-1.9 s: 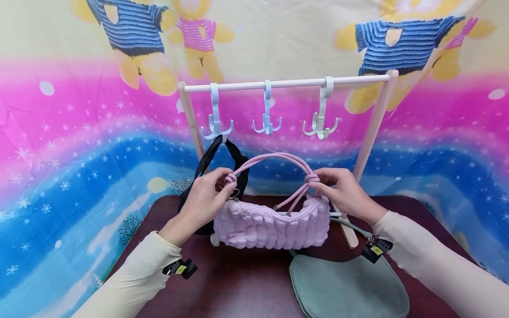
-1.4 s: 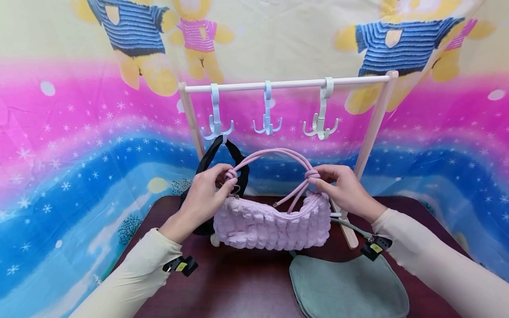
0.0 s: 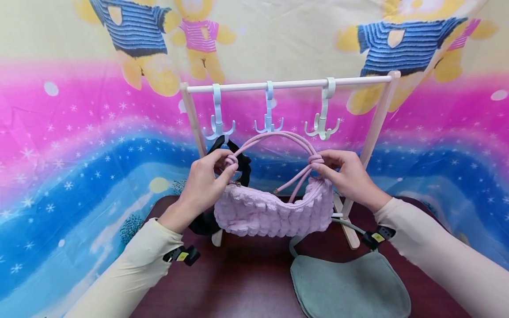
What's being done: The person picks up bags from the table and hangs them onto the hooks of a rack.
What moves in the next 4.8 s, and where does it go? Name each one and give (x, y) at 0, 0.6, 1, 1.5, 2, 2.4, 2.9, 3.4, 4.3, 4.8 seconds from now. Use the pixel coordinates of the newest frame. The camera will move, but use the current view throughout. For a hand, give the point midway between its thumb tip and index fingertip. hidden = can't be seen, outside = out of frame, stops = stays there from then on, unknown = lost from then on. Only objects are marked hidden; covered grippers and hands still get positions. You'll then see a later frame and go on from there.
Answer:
pink quilted handbag: (274, 213) (272, 210) (272, 206) (271, 203) (271, 202) (271, 201) (270, 201) (270, 202) (270, 205) (270, 207)
left hand: (239, 162) (237, 157) (237, 152) (238, 148) (237, 146) (238, 146) (239, 146) (240, 147) (240, 150) (241, 153)
right hand: (314, 164) (312, 158) (312, 153) (312, 151) (312, 150) (311, 150) (310, 151) (309, 152) (307, 157) (308, 159)

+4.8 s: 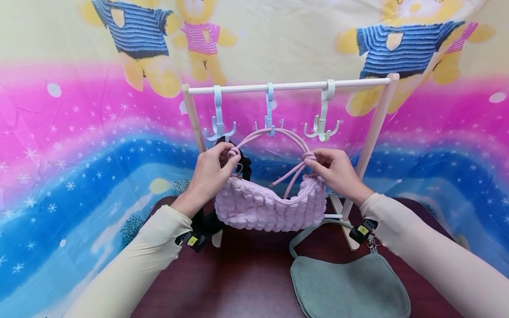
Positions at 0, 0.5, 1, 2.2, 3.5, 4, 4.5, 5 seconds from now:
left hand: (241, 153) (241, 157) (242, 159) (244, 164) (247, 168) stops
right hand: (308, 160) (306, 162) (305, 166) (301, 171) (298, 173) (300, 171) (303, 170) (304, 169)

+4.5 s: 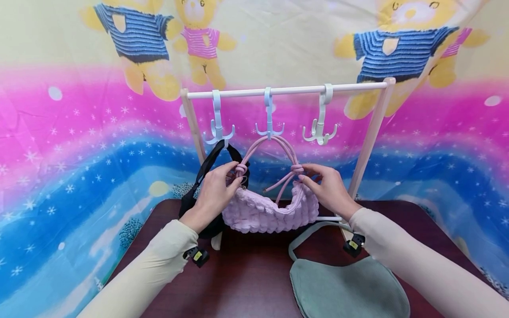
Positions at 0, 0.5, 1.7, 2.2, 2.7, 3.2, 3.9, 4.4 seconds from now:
pink quilted handbag: (270, 214) (269, 213) (268, 211) (266, 208) stops
left hand: (243, 171) (242, 172) (239, 176) (237, 178) (238, 184) (239, 188) (243, 198) (247, 206)
right hand: (301, 172) (303, 171) (304, 171) (305, 172) (305, 175) (307, 182) (309, 195) (312, 206)

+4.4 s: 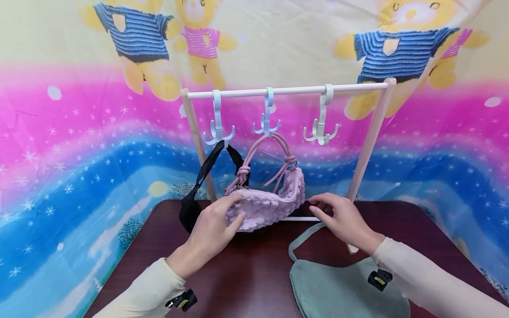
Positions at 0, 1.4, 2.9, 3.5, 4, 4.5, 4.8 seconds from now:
left hand: (247, 206) (258, 227) (267, 242) (272, 242) (277, 245) (279, 247) (281, 248)
right hand: (312, 206) (314, 224) (318, 234) (322, 236) (325, 241) (326, 245) (329, 246)

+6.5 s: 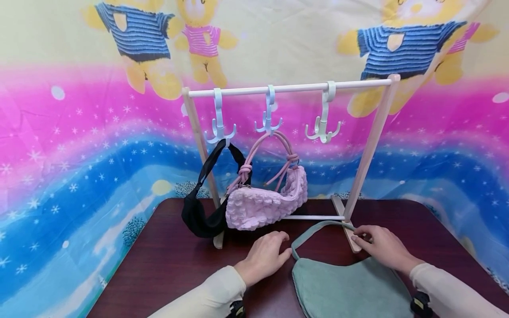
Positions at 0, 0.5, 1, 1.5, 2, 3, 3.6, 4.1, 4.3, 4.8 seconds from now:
right hand: (355, 239) (362, 236) (368, 236) (370, 239) (370, 241) (371, 240) (371, 240) (373, 247) (373, 248) (376, 249)

